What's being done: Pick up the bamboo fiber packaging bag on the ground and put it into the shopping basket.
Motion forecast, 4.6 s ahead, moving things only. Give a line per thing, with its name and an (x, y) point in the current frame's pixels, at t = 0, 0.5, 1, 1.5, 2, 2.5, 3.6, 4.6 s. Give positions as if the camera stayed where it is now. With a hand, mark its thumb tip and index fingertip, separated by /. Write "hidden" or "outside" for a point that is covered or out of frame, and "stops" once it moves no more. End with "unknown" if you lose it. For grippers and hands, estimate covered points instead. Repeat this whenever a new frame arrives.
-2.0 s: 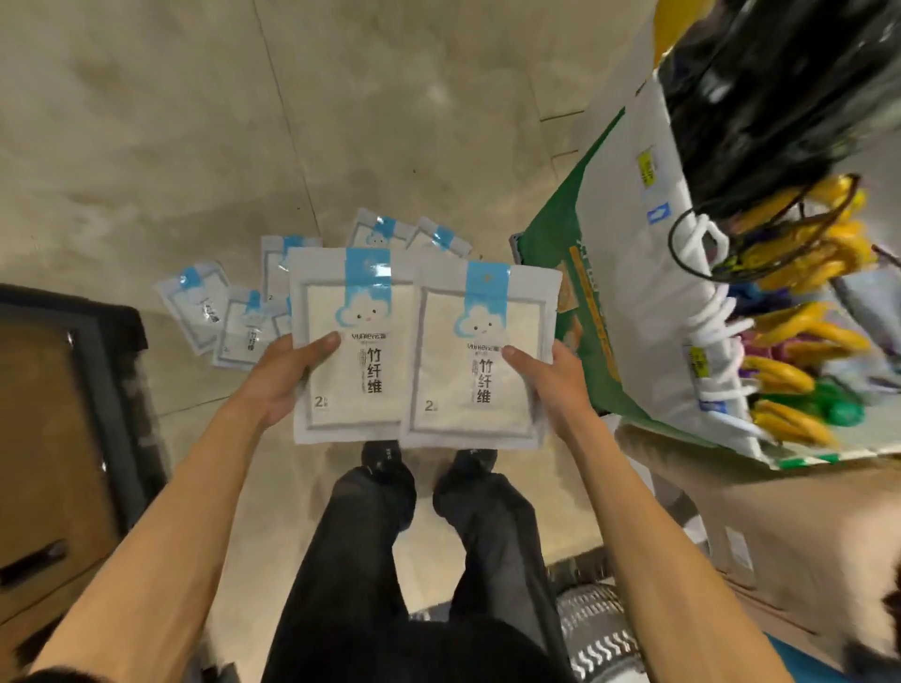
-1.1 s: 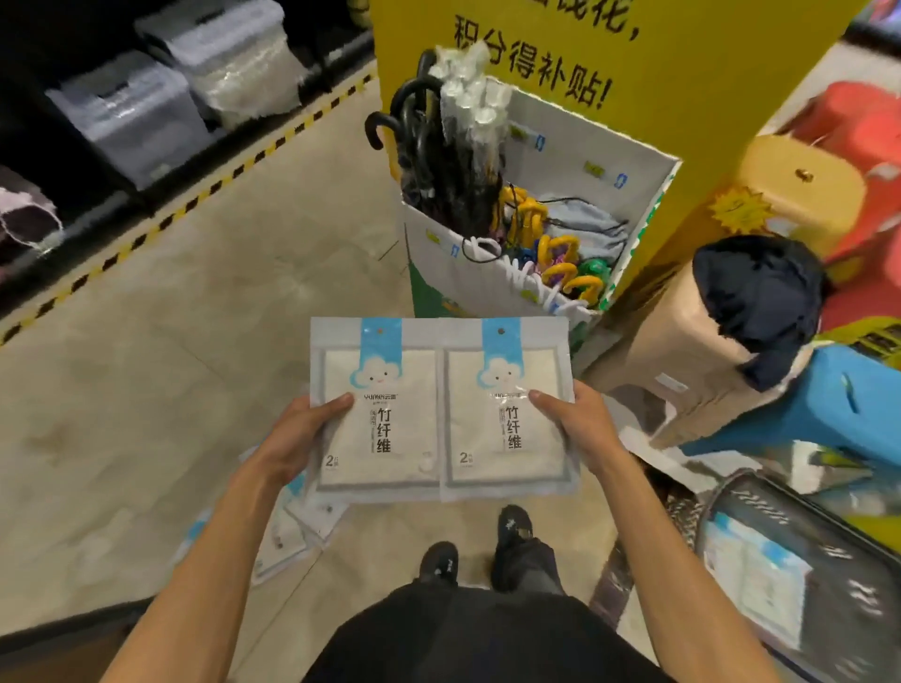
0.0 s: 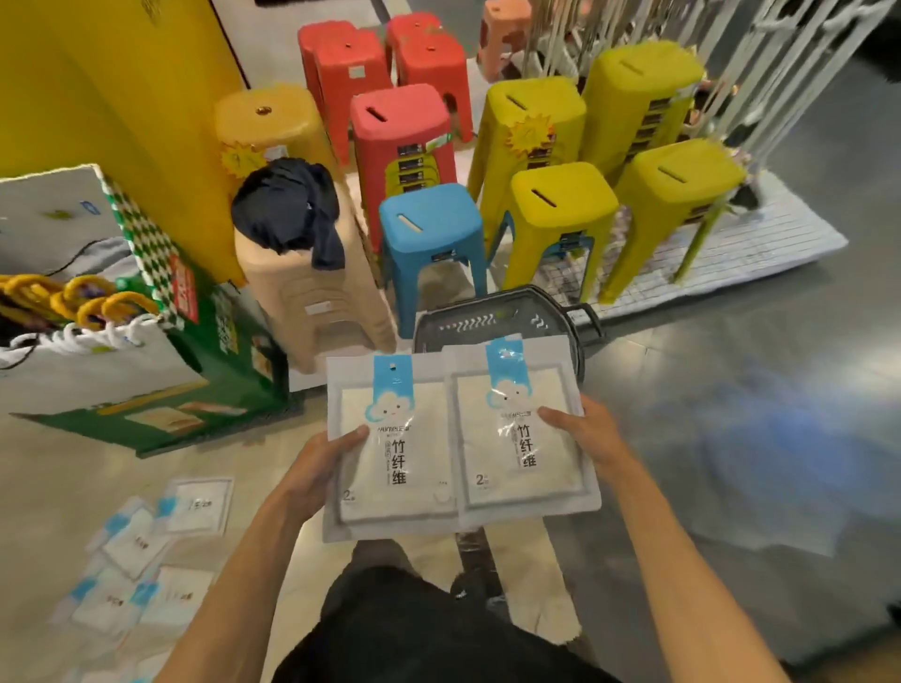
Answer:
white bamboo fiber bag with blue tab: (393, 446) (470, 389) (509, 319) (524, 307) (491, 329) (473, 362) (469, 360) (493, 307)
white bamboo fiber bag with blue tab: (520, 431) (582, 397) (595, 327) (590, 308) (541, 339) (516, 366) (509, 361) (531, 295)
left hand: (368, 432)/(374, 431) (447, 380)/(446, 383) (485, 307)/(483, 325) (493, 313)/(497, 325) (472, 336)/(473, 345) (460, 365)/(460, 370) (451, 370)/(442, 375) (413, 364)/(382, 366)
right hand: (538, 416)/(544, 405) (602, 378)/(607, 373) (615, 306)/(617, 305) (609, 286)/(606, 289) (556, 320)/(554, 323) (526, 350)/(527, 352) (519, 352)/(526, 343) (422, 290)/(399, 282)

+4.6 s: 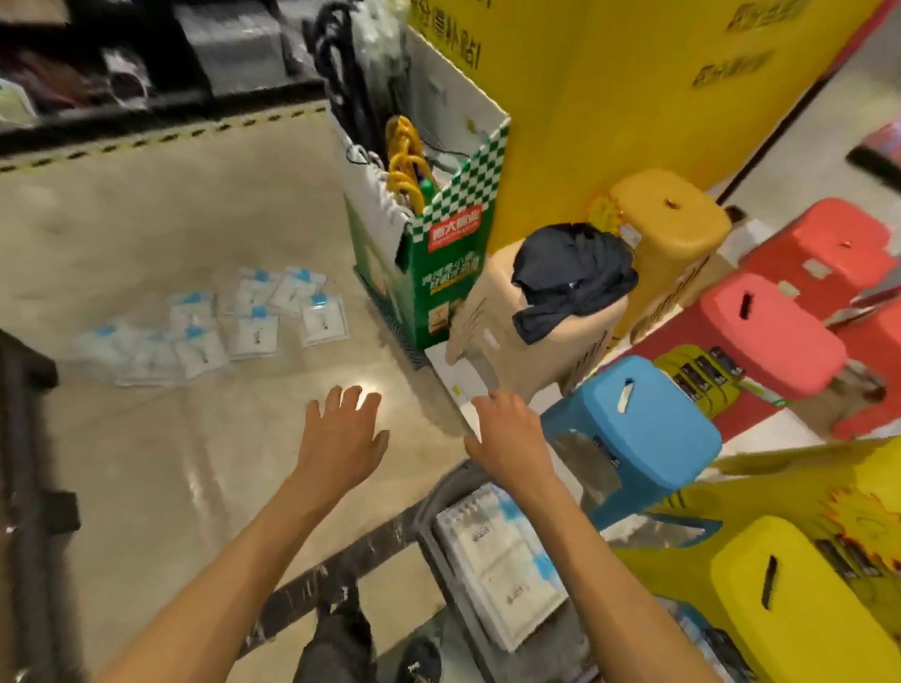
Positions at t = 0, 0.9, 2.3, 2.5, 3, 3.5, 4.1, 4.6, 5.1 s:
white bamboo fiber bag with blue tab: (255, 334) (255, 334) (255, 334) (255, 334) (255, 334) (255, 333) (262, 337) (254, 320) (204, 242)
white bamboo fiber bag with blue tab: (322, 320) (322, 320) (322, 320) (322, 320) (322, 320) (321, 319) (321, 322) (306, 306) (268, 234)
left hand: (376, 451)/(366, 416) (94, 303)/(81, 268) (139, 172)/(131, 169) (164, 198)/(156, 197) (233, 288)/(223, 287) (253, 324)/(232, 323) (254, 328)/(237, 335) (242, 312)/(239, 313) (189, 226)/(190, 226)
right hand: (469, 431)/(475, 401) (219, 298)/(237, 260) (229, 167)/(248, 162) (243, 191)/(261, 186) (303, 275)/(316, 270) (321, 316)/(339, 310) (320, 318)/(341, 314) (308, 298)/(315, 300) (272, 221)/(279, 224)

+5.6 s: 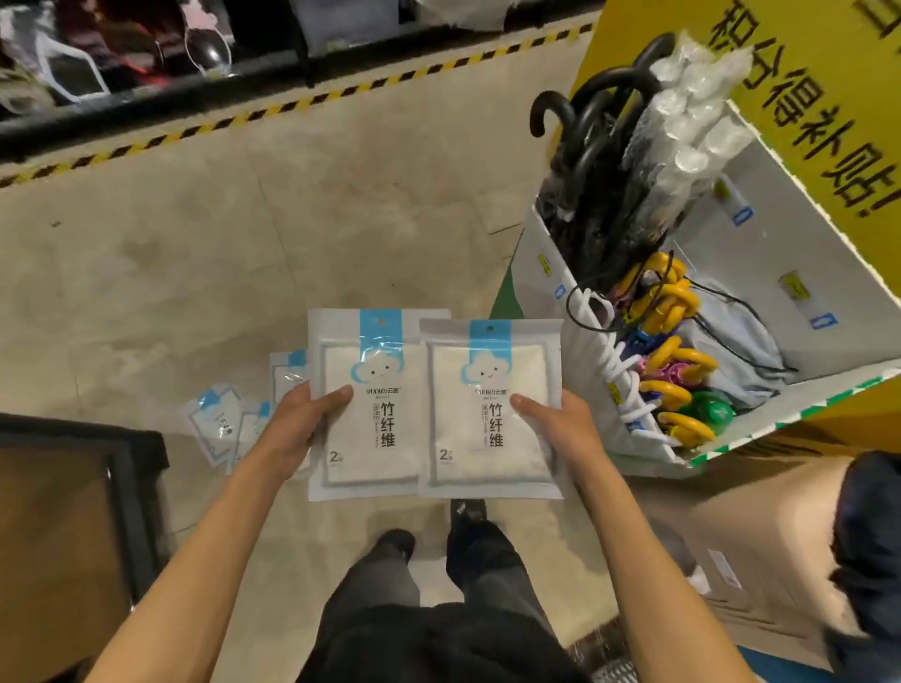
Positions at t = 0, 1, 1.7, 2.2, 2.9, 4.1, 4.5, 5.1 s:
white bamboo fiber bag with blue tab: (374, 404) outside outside outside outside outside outside outside
white bamboo fiber bag with blue tab: (490, 408) outside outside outside outside outside outside outside
left hand: (350, 393)/(353, 382) (520, 662)/(535, 651) outside outside outside outside outside outside
right hand: (512, 400)/(516, 390) outside outside outside outside outside outside outside

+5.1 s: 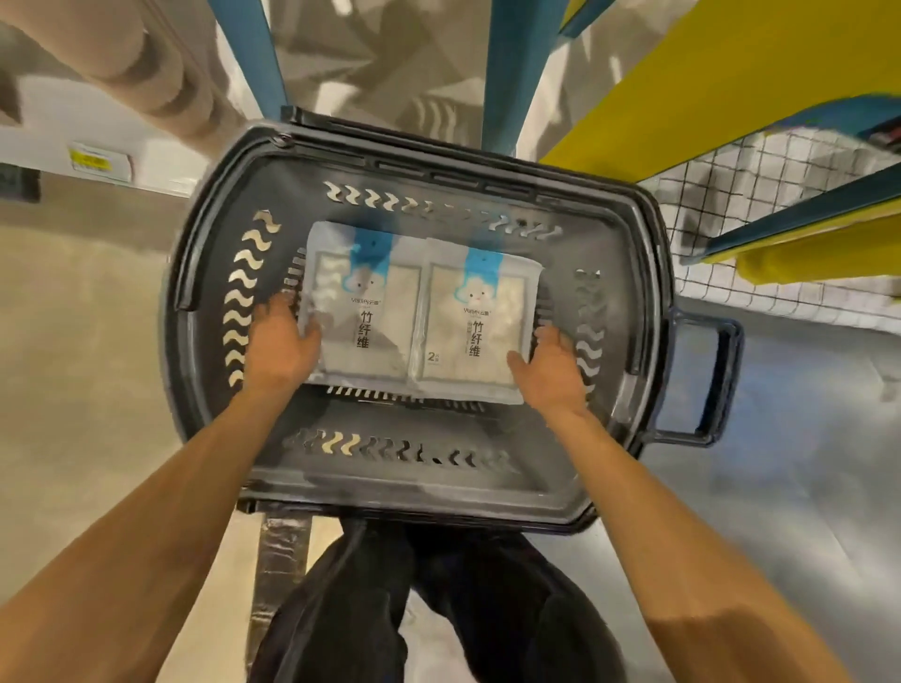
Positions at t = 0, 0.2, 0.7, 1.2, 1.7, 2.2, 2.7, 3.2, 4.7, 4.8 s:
left hand: (314, 324)/(285, 313) (285, 345)/(258, 318) unknown
right hand: (512, 354)/(540, 338) (513, 355)/(537, 311) unknown

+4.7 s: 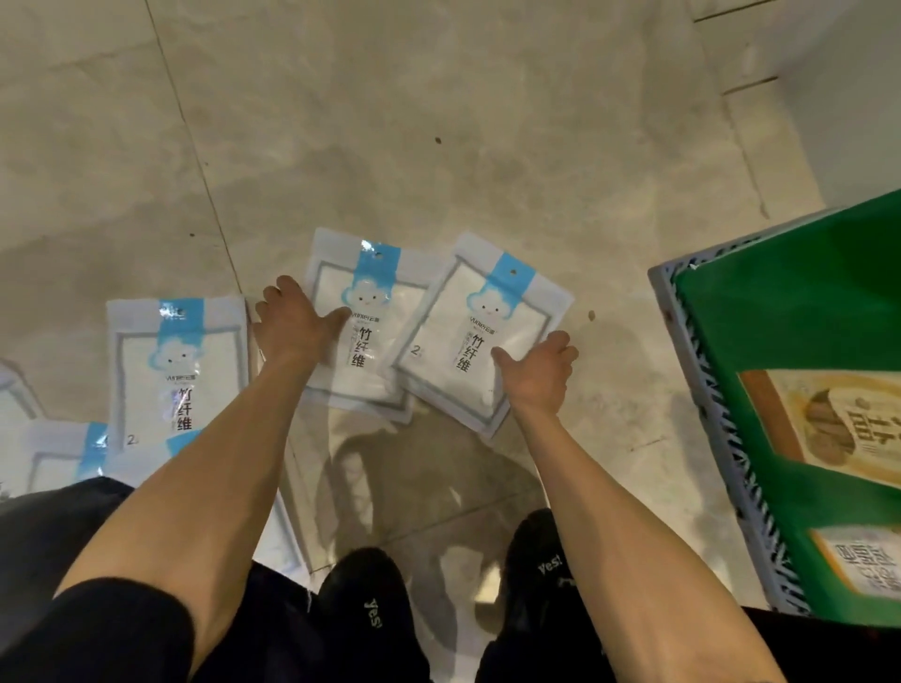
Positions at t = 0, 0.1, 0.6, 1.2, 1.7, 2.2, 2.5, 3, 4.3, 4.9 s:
white bamboo fiber bag with blue tab: (363, 327) (364, 326) (329, 308) hidden hidden hidden hidden hidden hidden hidden
left hand: (347, 313)/(290, 299) (347, 313)/(288, 302) (297, 297)/(285, 299) unknown
right hand: (494, 352)/(548, 343) (493, 351)/(548, 352) (501, 344)/(519, 334) unknown

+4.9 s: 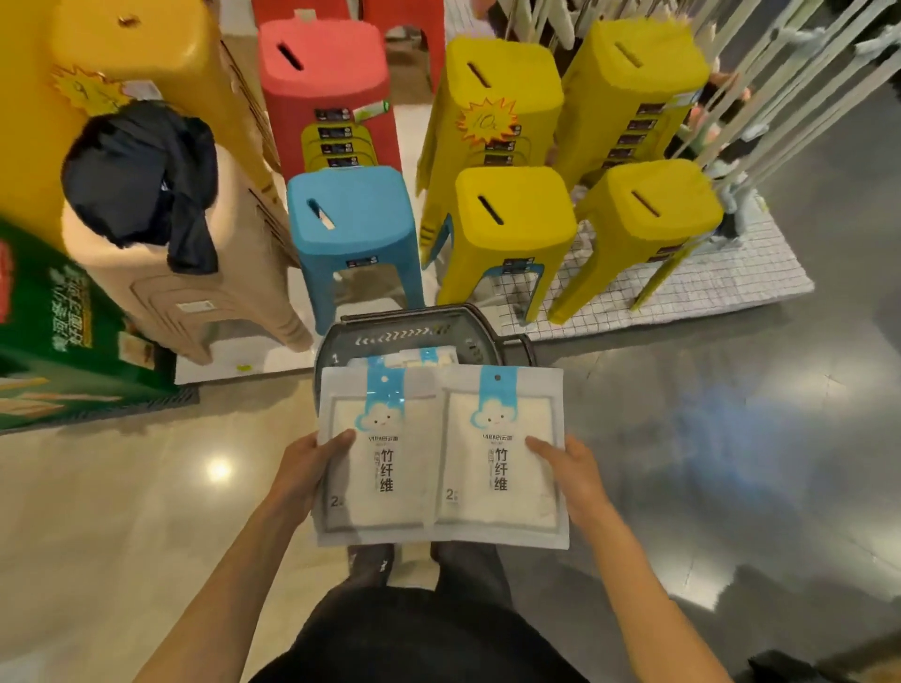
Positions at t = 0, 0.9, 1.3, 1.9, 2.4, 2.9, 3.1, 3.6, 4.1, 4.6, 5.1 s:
white bamboo fiber bag with blue tab: (380, 455) (387, 393) (381, 389) (379, 394) (379, 396) (379, 396) (379, 396) (379, 396) hidden hidden hidden
white bamboo fiber bag with blue tab: (498, 456) (448, 390) (438, 389) (440, 389) (441, 393) (441, 393) (441, 393) hidden hidden hidden hidden
left hand: (355, 435)/(353, 441) (372, 380)/(372, 383) (369, 379)/(369, 380) (363, 384)/(354, 389) (366, 368)/(353, 364) (274, 358)/(243, 349) (173, 395)/(130, 399) outside outside outside outside
right hand: (527, 442)/(529, 439) (459, 369)/(461, 369) (447, 374)/(448, 373) (447, 370)/(457, 375) (435, 364)/(442, 354) (350, 323)/(343, 305) (271, 342)/(261, 322) outside outside outside outside

